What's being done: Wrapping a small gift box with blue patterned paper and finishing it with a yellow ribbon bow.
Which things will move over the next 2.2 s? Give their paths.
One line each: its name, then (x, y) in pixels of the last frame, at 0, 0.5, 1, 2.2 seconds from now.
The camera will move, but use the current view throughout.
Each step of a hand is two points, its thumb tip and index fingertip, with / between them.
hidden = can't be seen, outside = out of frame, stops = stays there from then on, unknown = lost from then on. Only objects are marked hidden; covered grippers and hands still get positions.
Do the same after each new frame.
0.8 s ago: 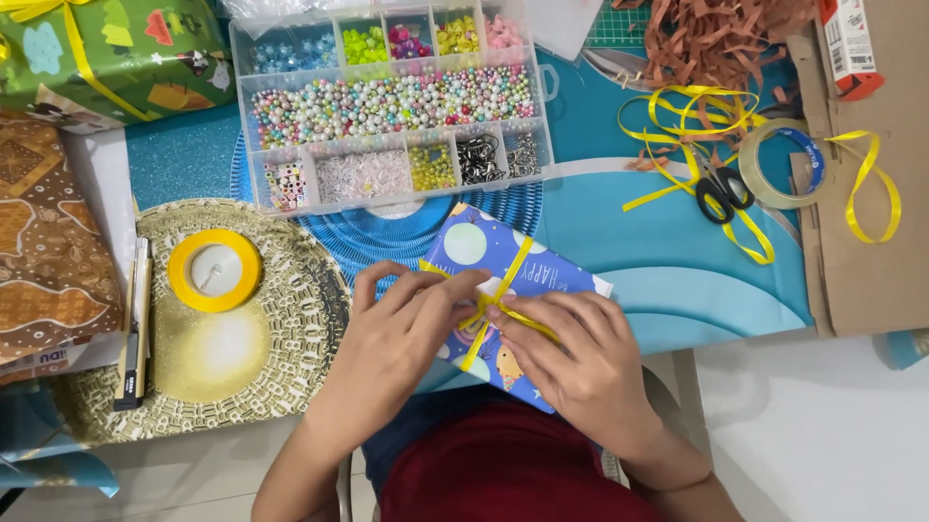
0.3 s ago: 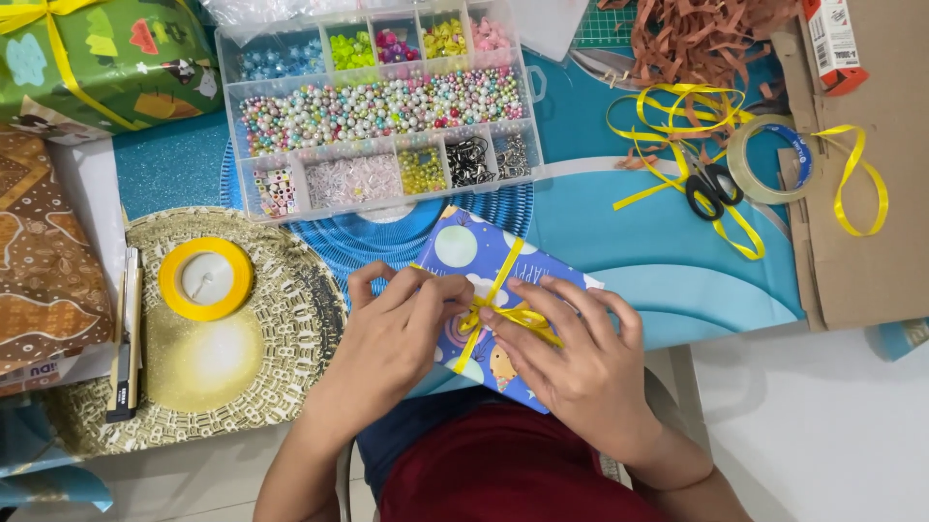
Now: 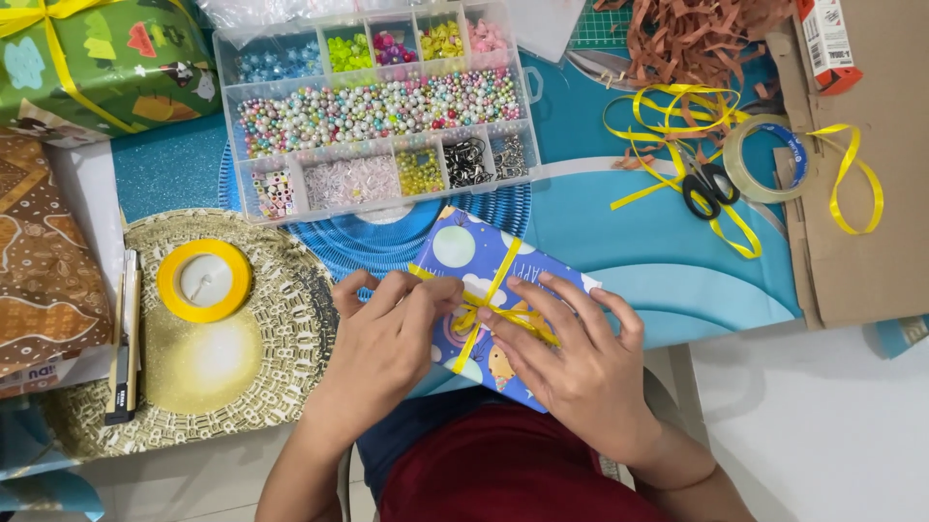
left hand: (416, 298)/(436, 311) (399, 304)/(422, 312) (452, 318)/(460, 298) (440, 370)/(394, 290)
right hand: (501, 327)/(482, 315) (502, 327)/(482, 316) (513, 341)/(537, 324) (555, 357)/(602, 259)

